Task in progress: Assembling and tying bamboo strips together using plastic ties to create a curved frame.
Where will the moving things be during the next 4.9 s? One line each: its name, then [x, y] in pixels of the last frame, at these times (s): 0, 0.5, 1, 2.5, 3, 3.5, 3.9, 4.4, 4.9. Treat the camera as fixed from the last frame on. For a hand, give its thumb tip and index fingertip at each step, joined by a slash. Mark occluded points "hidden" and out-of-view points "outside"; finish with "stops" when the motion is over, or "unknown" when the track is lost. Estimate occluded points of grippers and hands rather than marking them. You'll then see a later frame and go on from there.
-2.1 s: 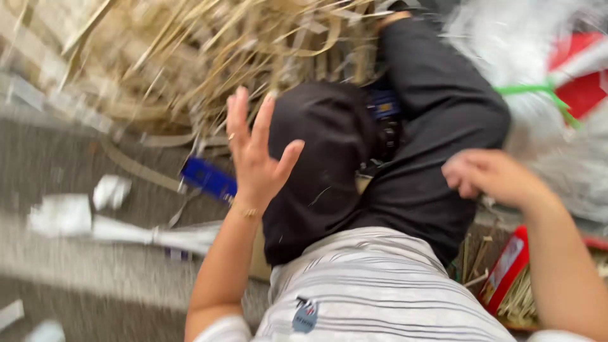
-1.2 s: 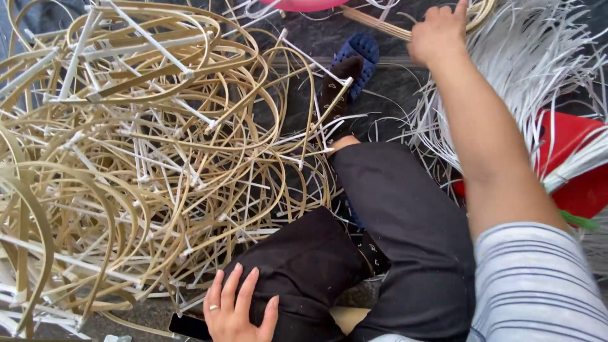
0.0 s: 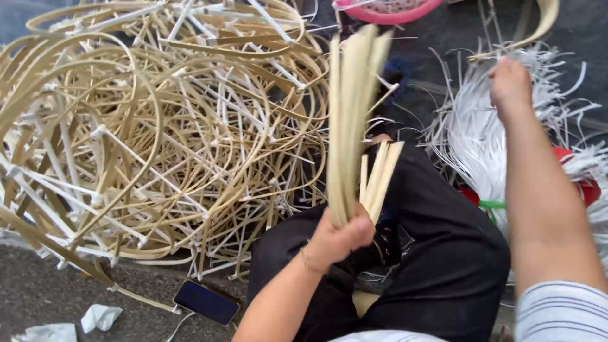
bundle of curved bamboo strips: [353, 161] [321, 132] [293, 199] [300, 195] [303, 209] [306, 226] stops
left hand: [373, 230]/[370, 235] [346, 187]/[349, 198] outside [283, 324]/[290, 310] outside outside outside [335, 329]/[357, 314] [364, 311]/[373, 294]
right hand: [500, 53]/[488, 69] [365, 147]/[359, 124] [341, 341]/[337, 340] outside outside outside outside outside outside

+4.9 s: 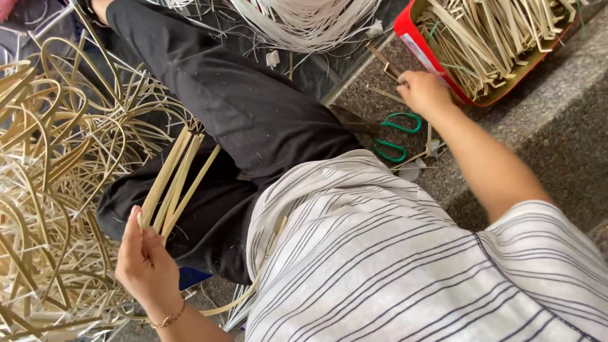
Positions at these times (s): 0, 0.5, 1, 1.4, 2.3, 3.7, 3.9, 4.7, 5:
single curved bamboo strip: [217, 310] [182, 322] [190, 328] [184, 337] outside outside [112, 339] [115, 298] [109, 324]
short bamboo stick: [391, 72] [404, 37] [360, 19] [229, 149] [199, 225] [216, 229] [206, 228] [198, 207] [187, 218]
left hand: [148, 228]/[136, 213] [41, 286]/[26, 269] [51, 295]/[28, 289] [76, 285]/[65, 283] [140, 250]/[126, 241] [160, 235]/[154, 231] [162, 227]/[152, 222] [152, 204]/[146, 203] [145, 214]/[138, 212]
right hand: [400, 88]/[401, 81] [401, 49]/[403, 42] [352, 24]/[358, 34] [216, 130]/[240, 147] [182, 229]/[209, 225] [192, 235]/[200, 236] [189, 227]/[197, 226] outside [199, 71]/[199, 70]

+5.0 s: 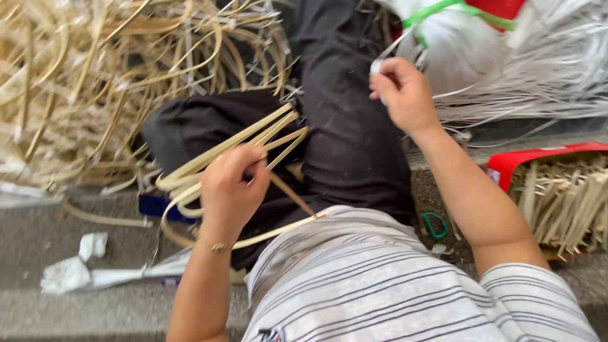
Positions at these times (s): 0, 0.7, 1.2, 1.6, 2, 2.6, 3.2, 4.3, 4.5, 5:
single curved bamboo strip: [169, 231] [157, 271] [165, 273] [168, 274] [167, 273] [165, 275] [163, 272] [161, 270] stops
short bamboo stick: [290, 193] [267, 225] [269, 221] [273, 223] [272, 223] [271, 223] [272, 223] [269, 225] [271, 223] [271, 220]
white plastic tie: [394, 46] [340, 80] [301, 105] [259, 147] [253, 159] [248, 172] [254, 174] [259, 170] [257, 170] [248, 148]
left hand: [260, 162]/[259, 158] [251, 198]/[246, 193] [251, 184]/[243, 180] [261, 194]/[259, 182] [260, 194]/[259, 184] [262, 192]/[261, 180] [263, 191]/[267, 178] [259, 194]/[262, 179] [258, 191]/[261, 177] [263, 188]/[263, 177]

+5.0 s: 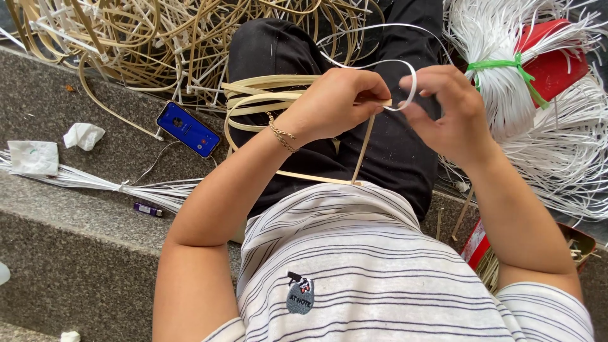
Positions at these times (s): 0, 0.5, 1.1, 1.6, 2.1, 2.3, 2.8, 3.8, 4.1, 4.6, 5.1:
single curved bamboo strip: [229, 139] [236, 132] [235, 132] [235, 138] [238, 141] [237, 143] [236, 144] [232, 153] [234, 148] [232, 151] [228, 142]
short bamboo stick: [365, 144] [369, 144] [367, 143] [366, 147] [372, 149] [372, 151] [369, 150] [369, 154] [371, 158] [370, 152] [362, 147]
white plastic tie: [397, 62] [412, 67] [414, 68] [404, 58] [399, 43] [397, 45] [386, 29] [444, 73] [451, 57] [354, 37] [388, 22]
left hand: [381, 108]/[384, 99] [383, 106]/[387, 98] [383, 108]/[386, 99] [382, 114]/[386, 108] [386, 120]/[378, 110] [385, 119]/[379, 112] [379, 115]/[382, 108] [386, 116]/[376, 118] [390, 127]/[375, 127] [378, 124]/[384, 112] [365, 108]/[366, 104]
right hand: [399, 109]/[406, 91] [407, 126]/[410, 92] [405, 129]/[410, 98] [403, 104]/[406, 100] [397, 75]/[397, 81] [394, 77]/[394, 83] [392, 89]/[385, 82] [437, 102]/[449, 105] [400, 111]/[404, 108] [366, 112]/[370, 113] [368, 123]/[363, 104]

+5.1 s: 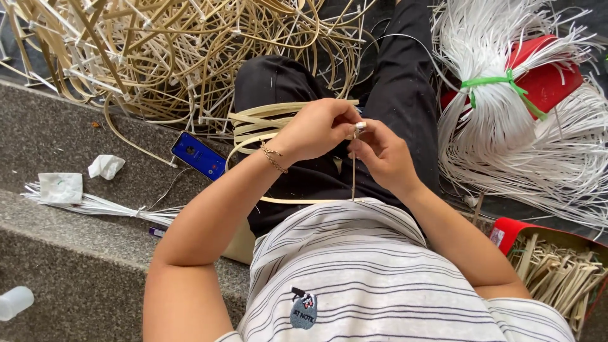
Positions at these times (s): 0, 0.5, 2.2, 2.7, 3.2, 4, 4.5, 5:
single curved bamboo strip: [230, 166] [230, 173] [239, 203] [232, 166] [241, 197] [235, 168] [243, 194] [235, 177]
white plastic tie: [366, 52] [363, 56] [376, 41] [397, 88] [414, 126] [365, 57] [407, 110] [431, 136]
left hand: [353, 128]/[354, 125] [357, 139]/[360, 136] [338, 131]/[340, 127] [354, 141]/[353, 136] [341, 130]/[333, 129] [347, 142]/[345, 137] [339, 140]/[339, 133] [348, 150]/[350, 145]
right hand: [357, 142]/[352, 125] [363, 121]/[369, 124] [347, 142]/[350, 134] unknown

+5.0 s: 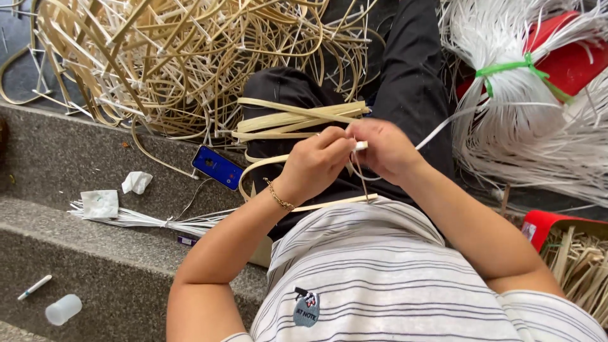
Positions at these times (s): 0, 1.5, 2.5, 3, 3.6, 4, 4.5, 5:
single curved bamboo strip: [243, 185] [267, 203] [271, 203] [279, 200] [278, 197] [278, 194] [272, 197] [270, 195]
short bamboo stick: [362, 176] [350, 84] [349, 138] [394, 165] [373, 147] [405, 167] [397, 136] [389, 153]
white plastic tie: [437, 130] [444, 112] [462, 121] [359, 140] [380, 147] [373, 120] [357, 162] [350, 167]
left hand: [351, 151]/[351, 146] [303, 92]/[293, 96] [330, 138]/[322, 137] [340, 156]/[334, 145] [346, 151]/[336, 143] [346, 160]/[339, 156] [345, 139]/[338, 136] [341, 142]/[332, 141]
right hand: [358, 126]/[350, 144] [498, 181]/[491, 177] [357, 159]/[358, 162] [376, 139]/[369, 141] [389, 160]/[379, 155] [387, 114]/[379, 112] [371, 179]/[367, 182] [365, 193]/[359, 188]

